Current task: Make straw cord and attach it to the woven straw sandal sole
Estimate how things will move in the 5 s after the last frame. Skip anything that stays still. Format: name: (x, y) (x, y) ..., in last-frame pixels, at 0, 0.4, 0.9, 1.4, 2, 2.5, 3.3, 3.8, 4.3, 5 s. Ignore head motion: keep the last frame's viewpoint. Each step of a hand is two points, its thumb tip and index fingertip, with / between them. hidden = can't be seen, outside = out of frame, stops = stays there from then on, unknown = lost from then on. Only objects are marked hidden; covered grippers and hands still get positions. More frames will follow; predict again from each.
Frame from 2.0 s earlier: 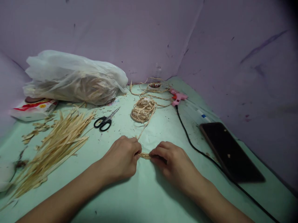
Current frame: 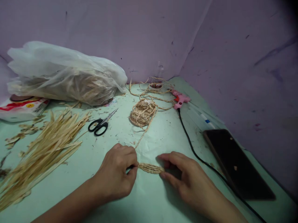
twisted straw cord: (150, 168) (150, 172) (148, 174) (150, 176) (147, 175) (149, 175) (156, 164) (159, 166) (158, 167) (158, 162)
woven straw sandal sole: (143, 113) (143, 113) (143, 113) (143, 113) (143, 113) (143, 113) (143, 113) (121, 122) (122, 127) (122, 127)
left hand: (134, 165)/(135, 172) (134, 169)/(140, 165) unknown
right hand: (163, 172)/(157, 160) (158, 191)/(158, 172) (161, 169)/(157, 165) (171, 164)/(161, 164) (162, 176)/(157, 174) (150, 143)/(138, 137) (166, 103)/(162, 104) (116, 142)/(124, 137) (161, 105)/(156, 107) (142, 104)/(127, 95)

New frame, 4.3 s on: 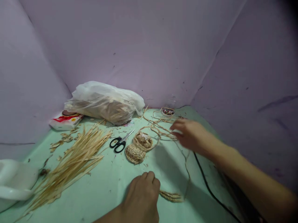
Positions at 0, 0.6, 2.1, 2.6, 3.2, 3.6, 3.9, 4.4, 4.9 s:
twisted straw cord: (171, 196) (171, 192) (151, 152) (153, 158) (152, 165) stops
woven straw sandal sole: (139, 148) (139, 148) (145, 141) (145, 141) (141, 144) (143, 143) stops
right hand: (175, 134)/(171, 135) (158, 129)/(146, 120) (153, 135)/(148, 135) (150, 135)/(148, 135) (154, 135)/(148, 137) (151, 136)/(148, 140) (152, 136)/(148, 139) (151, 137)/(150, 140) (149, 139)/(149, 140)

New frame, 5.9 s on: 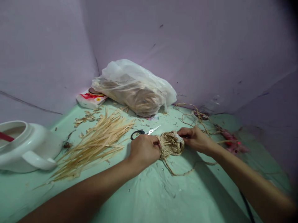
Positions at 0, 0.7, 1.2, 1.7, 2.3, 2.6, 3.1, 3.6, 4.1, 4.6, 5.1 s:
twisted straw cord: (177, 174) (184, 169) (179, 143) (219, 154) outside outside (176, 202) (160, 192) (168, 199) (166, 210) (170, 199)
woven straw sandal sole: (170, 144) (161, 145) (167, 145) (180, 181) (187, 144) (183, 144) stops
left hand: (156, 146)/(159, 148) (153, 143)/(154, 149) (154, 141)/(156, 139) (175, 183)/(177, 158) (180, 139)/(181, 128) (180, 134)/(181, 120) (180, 198)/(184, 195) (154, 195)/(158, 198) (157, 207)/(161, 206) (164, 209)/(166, 210) (164, 214)/(158, 220)
right hand: (177, 140)/(173, 140) (170, 141)/(167, 143) (181, 138)/(176, 139) (233, 143)/(222, 143) outside outside/(268, 215) (189, 210)/(180, 203) (171, 211)/(168, 193) outside (182, 218)/(174, 209) (187, 221)/outside

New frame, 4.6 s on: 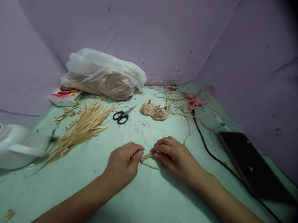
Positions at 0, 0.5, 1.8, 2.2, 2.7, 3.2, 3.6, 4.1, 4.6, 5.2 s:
twisted straw cord: (148, 157) (151, 150) (151, 152) (146, 155) (150, 156) (152, 157) (151, 156) (155, 155) (154, 156) (154, 158)
left hand: (142, 152)/(145, 154) (143, 157)/(141, 163) (142, 153)/(145, 156) (138, 149)/(140, 151) (140, 156)/(142, 160) (140, 156)/(141, 162) (140, 156)/(142, 161) (145, 161)/(152, 161) (142, 156)/(145, 160) (142, 153)/(146, 155)
right hand: (155, 154)/(150, 152) (157, 153)/(162, 158) (162, 151)/(155, 151) (158, 152)/(150, 153) (159, 156)/(157, 158) (163, 156)/(163, 160) (162, 158)/(159, 159) (163, 158)/(162, 162) (164, 158)/(162, 164) (168, 164)/(167, 171)

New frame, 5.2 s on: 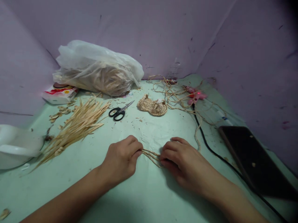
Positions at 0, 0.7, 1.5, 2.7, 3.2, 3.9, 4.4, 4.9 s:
twisted straw cord: (151, 155) (151, 156) (147, 154) (151, 152) (143, 150) (146, 152) (152, 153) (151, 154)
left hand: (138, 150)/(142, 152) (136, 150)/(138, 153) (134, 149)/(137, 152) (137, 153)/(139, 154) (138, 154)/(138, 156) (136, 155)/(136, 158) stops
right hand: (165, 161)/(164, 168) (166, 160)/(166, 165) (159, 159)/(157, 160) (165, 154)/(160, 155) (146, 155)/(144, 151) (158, 152)/(154, 155) (166, 155)/(161, 154) (166, 157)/(162, 154)

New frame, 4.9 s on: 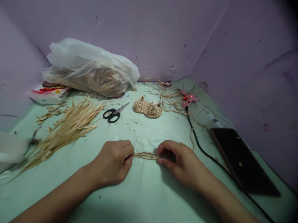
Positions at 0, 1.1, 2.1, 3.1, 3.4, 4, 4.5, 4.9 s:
twisted straw cord: (146, 156) (145, 157) (144, 157) (142, 156) (142, 156) (141, 156) stops
right hand: (160, 159)/(157, 157) (159, 157)/(158, 161) (158, 157)/(156, 161) (153, 156)/(157, 164) (153, 155)/(149, 158) (162, 160)/(150, 161) (148, 157)/(145, 160) (151, 155)/(143, 156)

